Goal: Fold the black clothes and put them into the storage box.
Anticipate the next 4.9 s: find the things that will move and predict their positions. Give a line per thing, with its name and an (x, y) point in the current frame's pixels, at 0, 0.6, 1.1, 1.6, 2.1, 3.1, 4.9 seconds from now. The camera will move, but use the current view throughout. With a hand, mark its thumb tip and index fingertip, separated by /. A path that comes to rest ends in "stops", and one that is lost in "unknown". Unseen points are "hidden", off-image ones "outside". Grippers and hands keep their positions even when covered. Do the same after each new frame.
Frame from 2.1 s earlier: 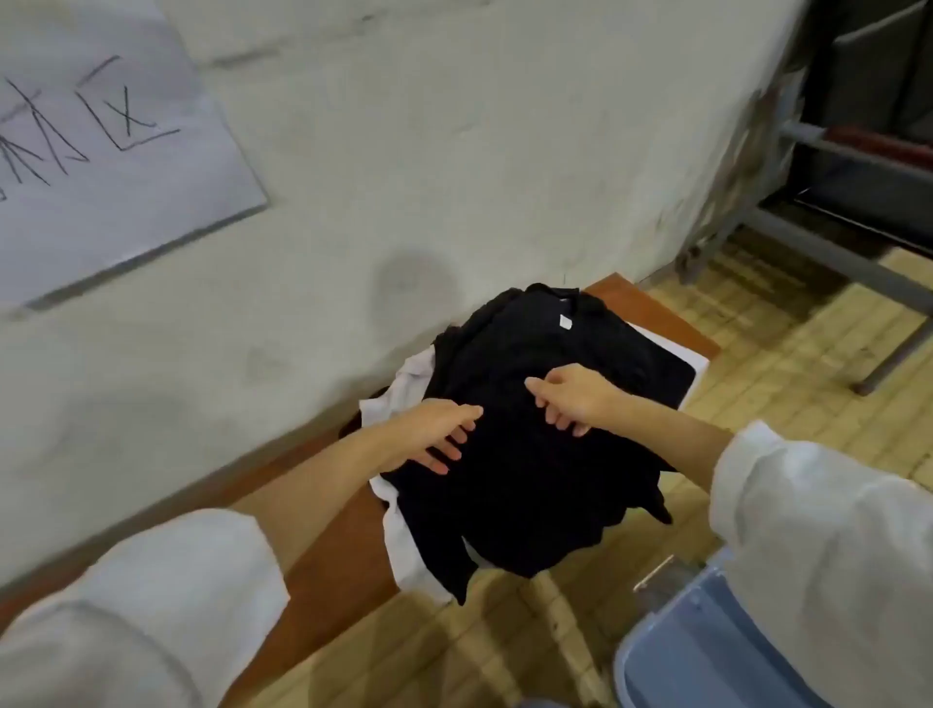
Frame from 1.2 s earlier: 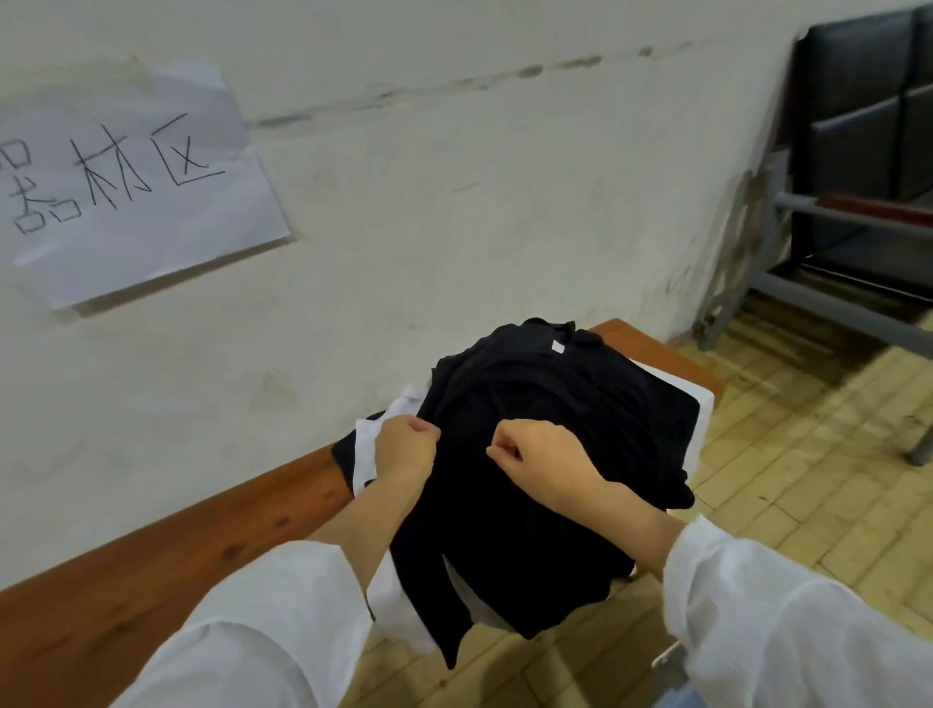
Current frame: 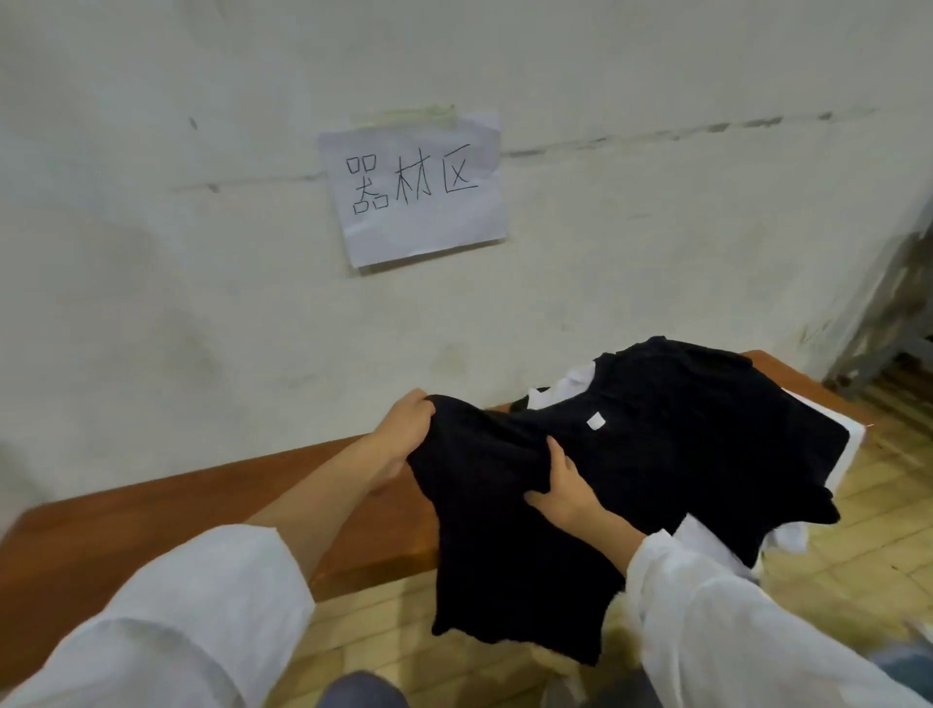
black sleeveless top: (518, 518) (388, 516) (384, 508) (382, 507) (385, 507) (381, 520) (391, 547)
left hand: (426, 409)/(438, 416) (308, 486)/(313, 455) (348, 456)/(353, 433) (338, 477)/(329, 454) (314, 494)/(303, 466) (300, 508)/(310, 506) (271, 650)/(270, 672)
right hand: (523, 494)/(550, 434) (393, 480)/(413, 424) (390, 436)/(399, 415) (392, 462)/(415, 437) (458, 471)/(479, 447) (465, 478)/(469, 464) (521, 584)/(520, 593)

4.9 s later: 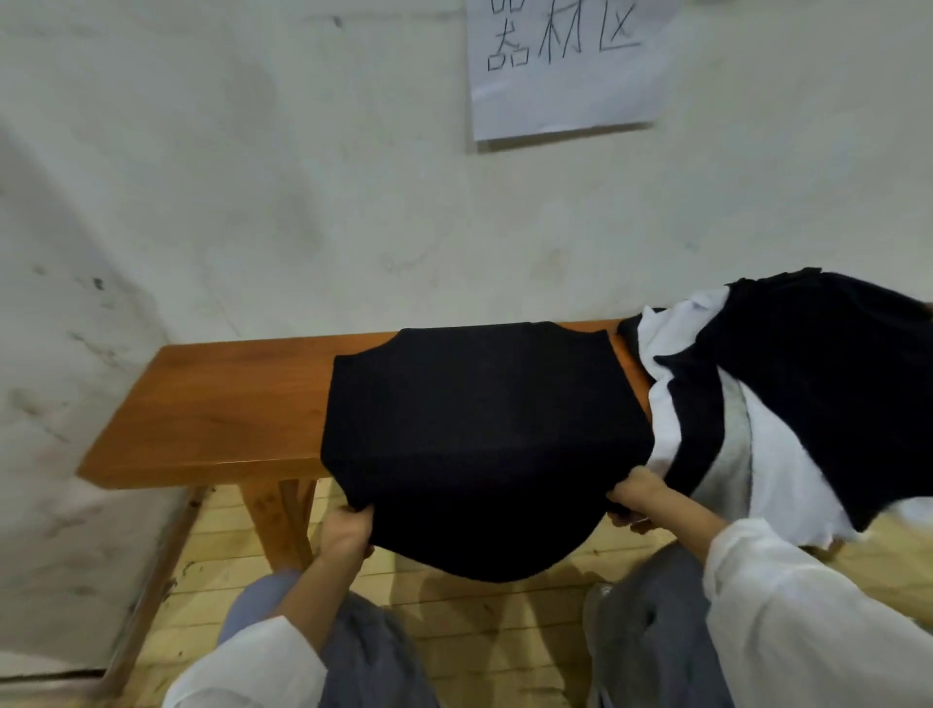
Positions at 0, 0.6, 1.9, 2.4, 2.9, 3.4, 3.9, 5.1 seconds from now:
black sleeveless top: (488, 438) (491, 433) (483, 401) (486, 397) (485, 400) (486, 401) (481, 395) (488, 421)
left hand: (371, 503)/(372, 520) (327, 468)/(332, 453) (341, 356)/(324, 343) (432, 383)/(407, 358) (474, 479)/(478, 486) (383, 451)/(394, 464) (340, 434)/(347, 439) (298, 375)/(327, 385)
right hand: (614, 498)/(614, 506) (656, 447)/(637, 430) (610, 338)/(627, 326) (552, 374)/(573, 352) (533, 457)/(533, 474) (613, 434)/(585, 443) (641, 395)/(613, 414) (682, 350)/(647, 379)

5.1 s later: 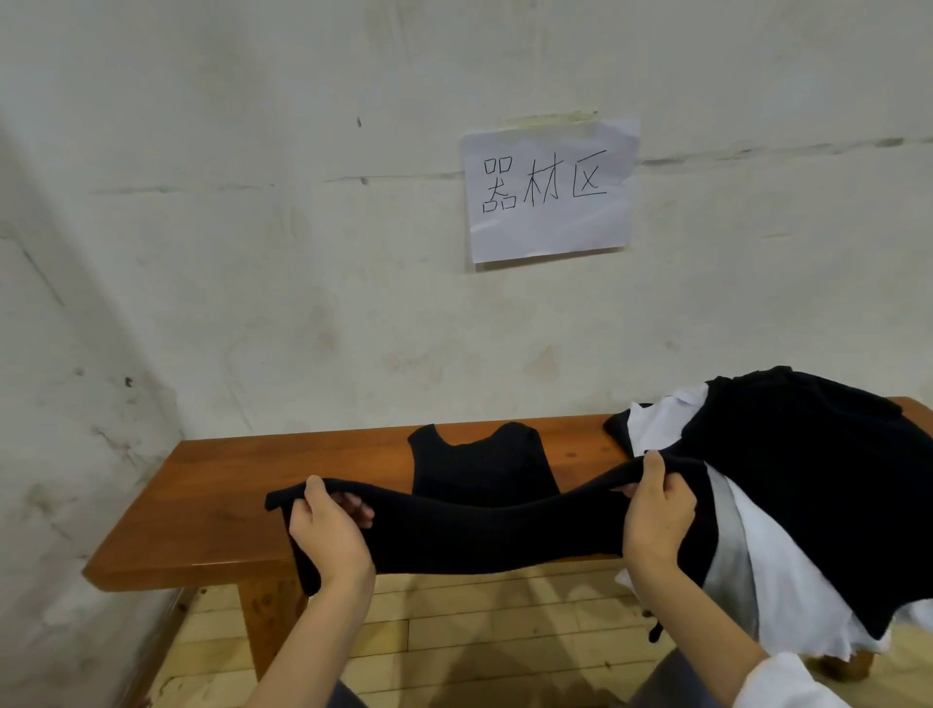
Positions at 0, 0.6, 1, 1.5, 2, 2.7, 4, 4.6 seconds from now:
black sleeveless top: (484, 518) (477, 480) (477, 492) (484, 496) (492, 496) (488, 510) (501, 383) (499, 493)
left hand: (315, 476)/(340, 485) (427, 460)/(428, 447) (447, 476)/(436, 464) (472, 512)/(465, 488) (478, 518)/(473, 474) (456, 595)/(463, 541) (442, 350)/(444, 340) (428, 542)/(444, 541)
right hand: (656, 451)/(629, 477) (532, 460)/(537, 444) (512, 469)/(524, 445) (498, 498)/(519, 471) (509, 527)/(507, 474) (525, 542)/(517, 495) (572, 358)/(557, 352) (580, 535)/(546, 519)

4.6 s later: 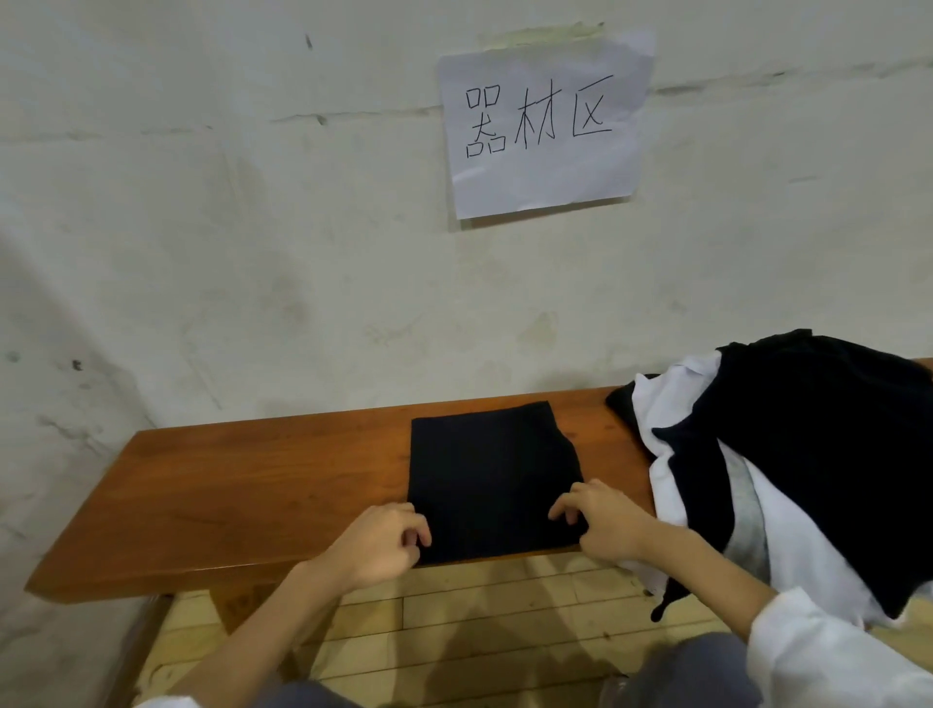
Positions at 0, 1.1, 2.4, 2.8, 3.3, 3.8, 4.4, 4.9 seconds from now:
black sleeveless top: (493, 485) (492, 481) (488, 470) (492, 481) (499, 497) (923, 678) outside outside
left hand: (414, 542)/(433, 540) (413, 434)/(417, 433) (473, 479)/(448, 450) (432, 502)/(410, 499) (431, 503)/(447, 467) (793, 583)/(809, 521) outside outside
right hand: (583, 529)/(545, 512) (517, 439)/(520, 420) (498, 467)/(524, 435) (556, 474)/(577, 483) (562, 496)/(551, 461) (913, 639)/(917, 565) outside outside

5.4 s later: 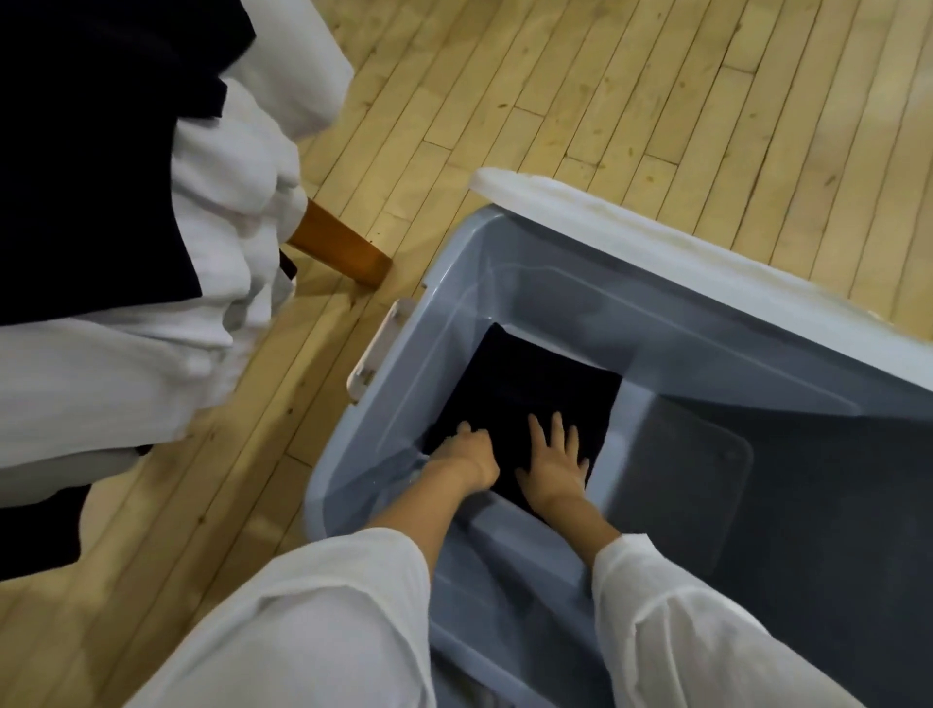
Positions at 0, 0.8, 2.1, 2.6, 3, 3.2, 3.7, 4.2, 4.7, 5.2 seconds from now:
black sleeveless top: (525, 409) (534, 406) outside hidden hidden hidden hidden hidden hidden hidden
black sleeveless top: (88, 153) (88, 153) (88, 153) (88, 153) outside (6, 4) outside outside outside outside
left hand: (476, 458)/(477, 436) (465, 468)/(476, 432) outside unknown
right hand: (517, 466)/(533, 413) (503, 486)/(542, 415) outside unknown

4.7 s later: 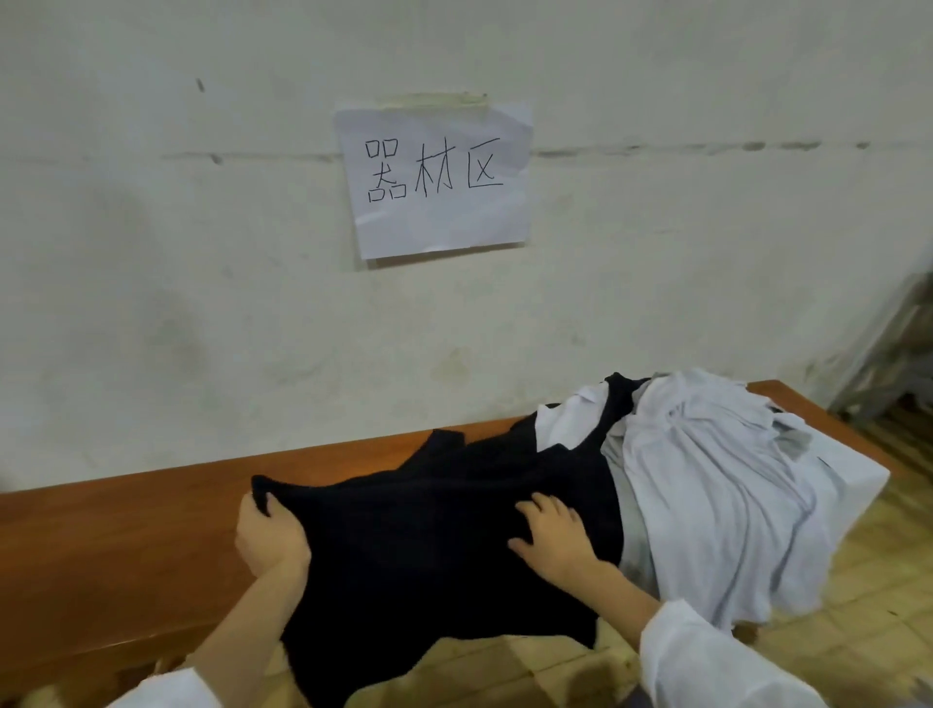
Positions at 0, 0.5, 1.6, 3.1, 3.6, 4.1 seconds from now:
black sleeveless top: (437, 555) (414, 572) (388, 542) stops
left hand: (268, 497)/(262, 490) (360, 540)/(346, 520) (317, 475)/(300, 453) (285, 698)/(287, 684) unknown
right hand: (511, 534)/(517, 495) (465, 524)/(480, 496) (444, 489)/(477, 461) (501, 625)/(510, 632) unknown

